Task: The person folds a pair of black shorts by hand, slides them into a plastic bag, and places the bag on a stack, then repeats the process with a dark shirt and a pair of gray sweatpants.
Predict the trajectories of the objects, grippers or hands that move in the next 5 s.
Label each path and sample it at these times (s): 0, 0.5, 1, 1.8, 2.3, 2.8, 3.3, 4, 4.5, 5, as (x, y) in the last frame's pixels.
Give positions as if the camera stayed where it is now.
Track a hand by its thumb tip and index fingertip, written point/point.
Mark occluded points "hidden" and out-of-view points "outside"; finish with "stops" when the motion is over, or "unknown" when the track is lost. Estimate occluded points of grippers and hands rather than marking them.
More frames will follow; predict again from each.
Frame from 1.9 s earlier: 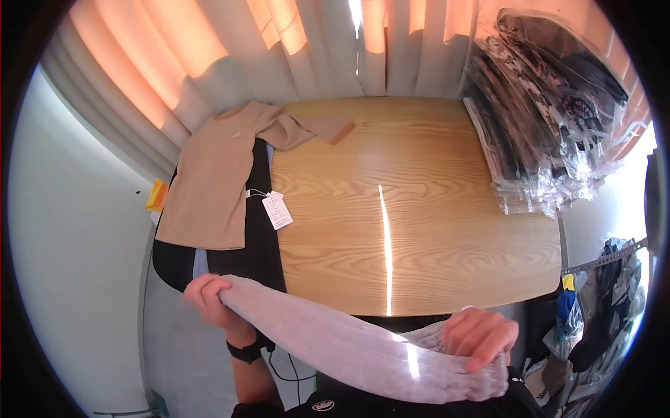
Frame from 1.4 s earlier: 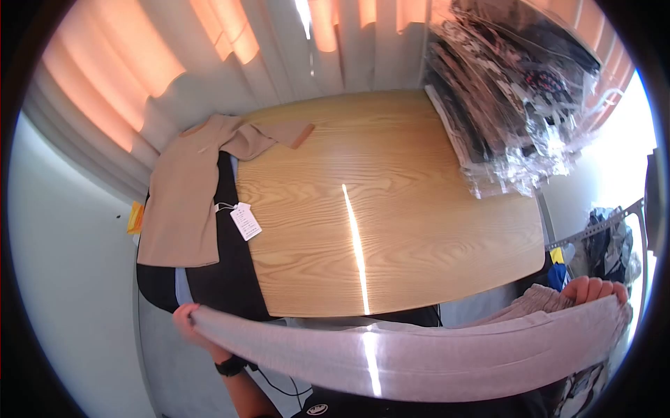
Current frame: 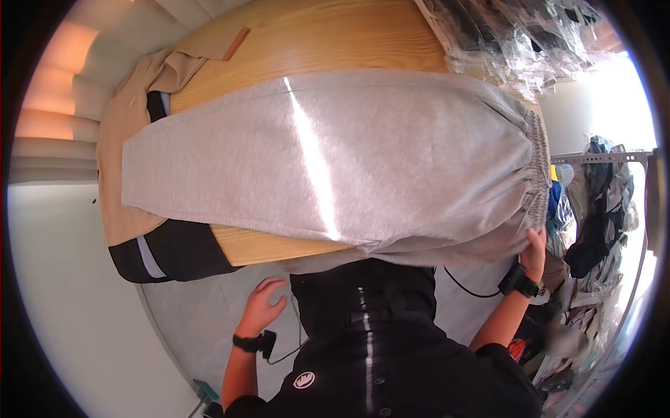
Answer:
gray sweatpants: (361, 167) (363, 176) (367, 179) (367, 183) (365, 205) (355, 166) (352, 166) (352, 165) (350, 159) (349, 159)
left hand: (288, 296)/(289, 283) (316, 274)/(314, 259) (273, 296)/(276, 285) (239, 297)/(239, 299) (146, 337)/(143, 339) (143, 150)/(129, 141) (144, 161)/(141, 168) (144, 154)/(134, 148) (138, 125)/(136, 116) (136, 166)/(134, 165)
right hand: (531, 230)/(531, 207) (587, 224)/(583, 202) (579, 231)/(577, 210) (576, 236)/(579, 224) (589, 198)/(595, 187) (561, 137)/(564, 132) (574, 138)/(574, 129) (559, 140)/(557, 138) (571, 135)/(566, 130) (565, 142)/(565, 139)

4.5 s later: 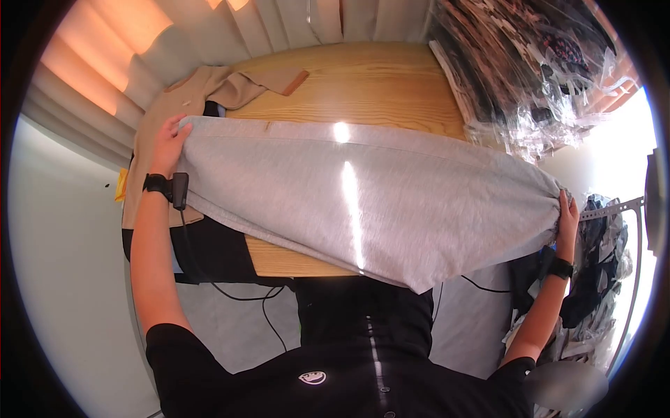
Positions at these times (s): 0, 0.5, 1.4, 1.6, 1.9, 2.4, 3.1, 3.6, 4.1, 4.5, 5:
gray sweatpants: (382, 199) (382, 198) (379, 198) (379, 198) (374, 201) (364, 202) (380, 204) (413, 203) (434, 209) (428, 208) (426, 206)
left hand: (193, 124)/(191, 116) (183, 161)/(178, 160) (205, 150)/(203, 131) (204, 152)/(201, 132) (188, 175)/(177, 169) (176, 180)/(173, 180) (181, 186)/(190, 184) (182, 156)/(196, 144) (356, 246)/(387, 212) (384, 231)/(391, 192) (392, 241)/(393, 202)
right hand: (564, 192)/(561, 188) (559, 198)/(560, 197) (403, 278)/(395, 265) (404, 283)/(392, 273) (404, 283)/(392, 275) (403, 288)/(391, 282) (515, 264)/(509, 250) (547, 255)/(541, 239) (549, 249)/(542, 230) (544, 247)/(537, 230) (554, 257)/(549, 235)

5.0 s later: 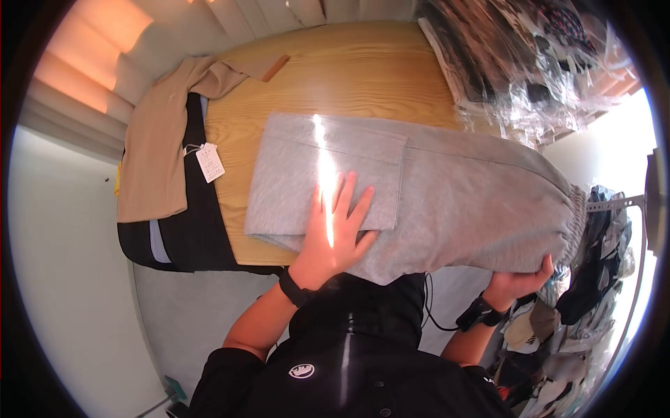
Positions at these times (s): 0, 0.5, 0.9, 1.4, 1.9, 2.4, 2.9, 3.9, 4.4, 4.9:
gray sweatpants: (408, 193) (321, 180) (329, 189) (348, 180) (370, 179) (356, 172) (358, 169) (364, 173) (365, 171) (363, 182)
left hand: (371, 230)/(371, 189) (351, 278)/(358, 262) (233, 188)/(229, 176) (298, 293)/(305, 269) (331, 243)/(307, 203) (309, 214)/(273, 183) (310, 214)/(276, 185) (330, 222)/(292, 194) (319, 218)/(285, 197) (348, 230)/(305, 194)
right hand: (551, 255)/(548, 230) (329, 244)/(329, 194) (394, 266)/(428, 223) (448, 182)/(484, 146) (420, 247)/(434, 211) (574, 239)/(584, 232) unknown

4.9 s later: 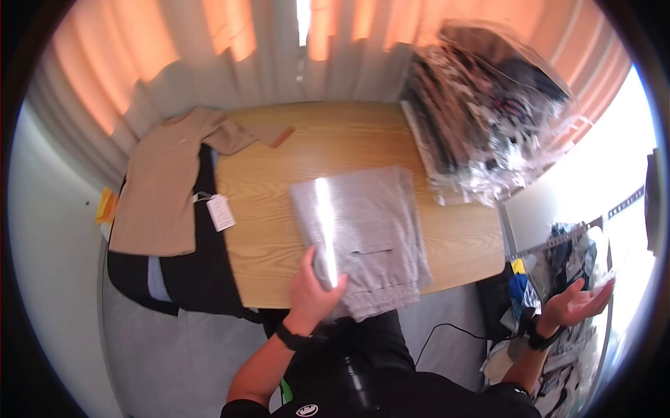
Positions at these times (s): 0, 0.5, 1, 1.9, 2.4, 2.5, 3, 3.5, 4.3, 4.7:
gray sweatpants: (361, 238) (340, 234) (359, 240) (392, 278) (391, 309) (383, 310) (352, 318) (344, 322) (364, 280) (378, 266)
clear plastic bag: (612, 256) (298, 129) (318, 196) (332, 208) (332, 208) (332, 208) (326, 213) (327, 221) (359, 238) (369, 245)
left hand: (348, 276)/(313, 247) (344, 276)/(318, 244) (341, 275)/(316, 244) (410, 343)/(396, 314) (322, 293)/(325, 284) (297, 257)/(300, 246) (292, 263)/(296, 245) (295, 262)/(295, 254) (304, 286)/(312, 279) (303, 296)/(316, 282)
right hand: (589, 277)/(612, 280) (350, 300)/(346, 275) (387, 269)/(381, 246) (410, 343)/(410, 292) (425, 352)/(423, 323) (427, 353)/(419, 324) (411, 353)/(399, 326) (404, 356)/(390, 329) (399, 327)/(398, 298) (407, 312)/(410, 286)

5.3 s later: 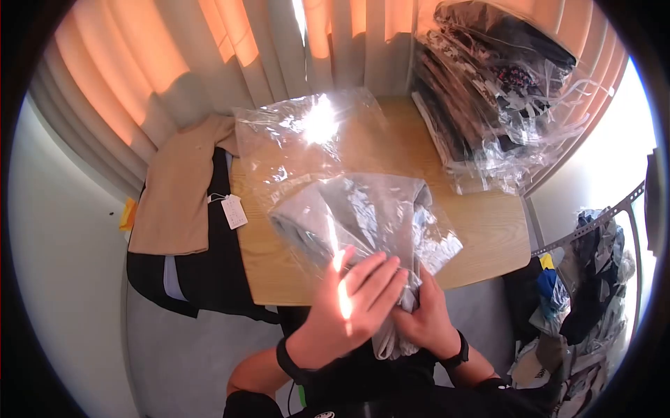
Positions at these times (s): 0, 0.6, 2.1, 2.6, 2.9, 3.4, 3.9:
gray sweatpants: (366, 230) (384, 215) (378, 218) (395, 206) (472, 25) (487, 15) (491, 6)
clear plastic bag: (340, 183) (382, 210) (368, 210) (390, 200) (486, 38) (490, 17) (494, 9)
left hand: (383, 298)/(397, 271) (404, 322)/(414, 296) (355, 317)/(345, 303) (338, 343)/(353, 340) stops
right hand: (392, 302)/(408, 257) (385, 234)/(422, 189) (424, 286)/(394, 288) (456, 227)/(452, 197) (608, 42)/(573, 4) (537, 19)/(534, 28) (548, 24)/(540, 16)

